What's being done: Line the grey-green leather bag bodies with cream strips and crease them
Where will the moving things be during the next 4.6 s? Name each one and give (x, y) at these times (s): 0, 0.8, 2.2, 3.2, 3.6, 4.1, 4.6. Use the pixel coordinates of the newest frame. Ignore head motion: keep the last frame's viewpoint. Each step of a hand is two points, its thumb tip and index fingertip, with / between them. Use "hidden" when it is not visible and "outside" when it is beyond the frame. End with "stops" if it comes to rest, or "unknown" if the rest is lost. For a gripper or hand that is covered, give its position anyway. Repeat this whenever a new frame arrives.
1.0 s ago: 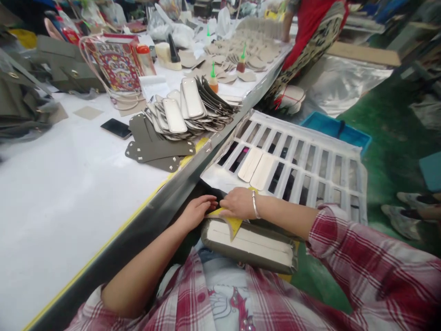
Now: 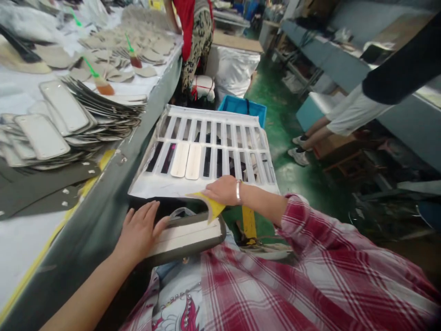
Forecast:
yellow plastic scraper: (210, 205) (235, 246) (218, 290) (216, 281) (217, 282) (210, 279) (208, 284)
grey-green bag body with cream strips: (183, 238) (174, 241) (165, 251) (166, 247) (170, 249) stops
left hand: (166, 218)/(160, 203) (219, 243)/(216, 210) (230, 245)/(218, 211) (228, 241)/(218, 212) (228, 241)/(218, 213) (230, 246)/(219, 213) (229, 249)/(219, 212)
right hand: (199, 196)/(210, 197) (230, 227)/(236, 233) (216, 266)/(208, 275) (214, 262)/(205, 272) (215, 265)/(209, 275) (213, 263)/(208, 264) (209, 260)/(207, 263)

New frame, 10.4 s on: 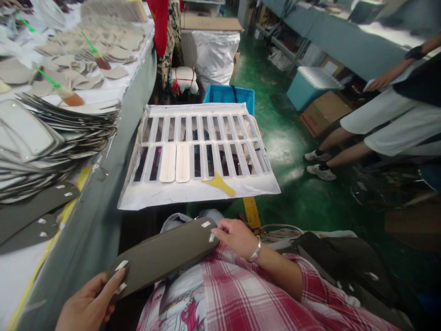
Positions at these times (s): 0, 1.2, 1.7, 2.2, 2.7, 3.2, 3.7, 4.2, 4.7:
left hand: (125, 270)/(118, 292) (99, 276)/(99, 295) (97, 276)/(102, 291) (103, 273)/(99, 293) (177, 257)/(170, 227) (212, 247)/(205, 219) (215, 242)/(207, 217) (214, 246)/(208, 219) (217, 243)/(207, 218)
right hand: (213, 231)/(221, 238) (200, 235)/(217, 242) (200, 237)/(215, 243) (200, 234)/(215, 240) (211, 231)/(219, 238) (215, 233)/(222, 238) stops

